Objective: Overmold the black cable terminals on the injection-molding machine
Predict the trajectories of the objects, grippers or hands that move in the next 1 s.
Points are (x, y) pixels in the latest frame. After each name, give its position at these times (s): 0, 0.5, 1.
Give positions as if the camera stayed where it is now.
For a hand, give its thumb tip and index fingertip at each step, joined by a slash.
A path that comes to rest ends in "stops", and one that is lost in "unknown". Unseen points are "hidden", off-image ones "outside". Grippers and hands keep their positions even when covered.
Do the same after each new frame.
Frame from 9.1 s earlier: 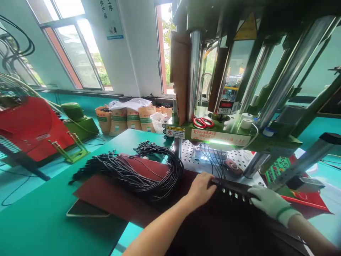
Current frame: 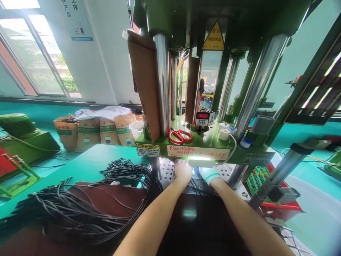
left hand: (189, 165)/(191, 163) (194, 166)/(197, 166) (196, 167)/(195, 164)

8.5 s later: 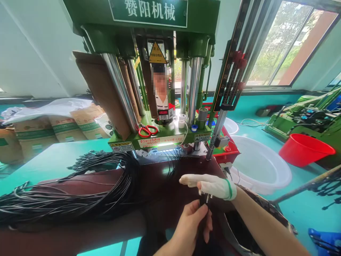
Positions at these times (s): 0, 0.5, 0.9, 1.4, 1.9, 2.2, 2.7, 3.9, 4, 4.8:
slotted metal fixture bar: hidden hidden hidden (201, 168) (199, 170) (197, 169) (198, 172) (195, 174) (194, 174) (194, 177)
bunch of black cables with terminals: (204, 204) (190, 189) (181, 189) (192, 191) (198, 191) (197, 190) (192, 187) (189, 185) (189, 185) (184, 182)
left hand: (206, 201)/(208, 211) (197, 187)/(194, 190) (186, 186)/(184, 191) (199, 188)/(197, 197) (205, 190)/(201, 198) (204, 189)/(200, 197) (200, 185)/(197, 193) (195, 184)/(193, 190) (195, 184)/(193, 190) (190, 178)/(190, 185)
right hand: (199, 185)/(184, 176) (193, 167)/(187, 164) (194, 165)/(189, 159) (209, 178)/(207, 186) (207, 182)/(207, 192) (205, 185)/(204, 192) (208, 183)/(202, 177) (205, 184)/(200, 176) (204, 186)/(199, 176) (205, 186)/(200, 178)

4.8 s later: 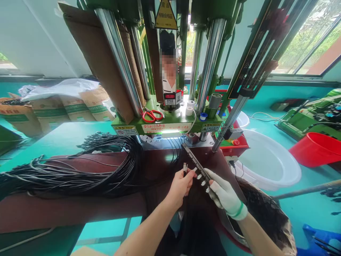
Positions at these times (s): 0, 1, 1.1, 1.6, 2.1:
bunch of black cables with terminals: (188, 173) (183, 169) (182, 169) (182, 169) (183, 178)
left hand: (195, 169)/(194, 176) (190, 163)/(188, 171) (190, 163)/(188, 171) (190, 163)/(188, 171) (185, 163)/(182, 176)

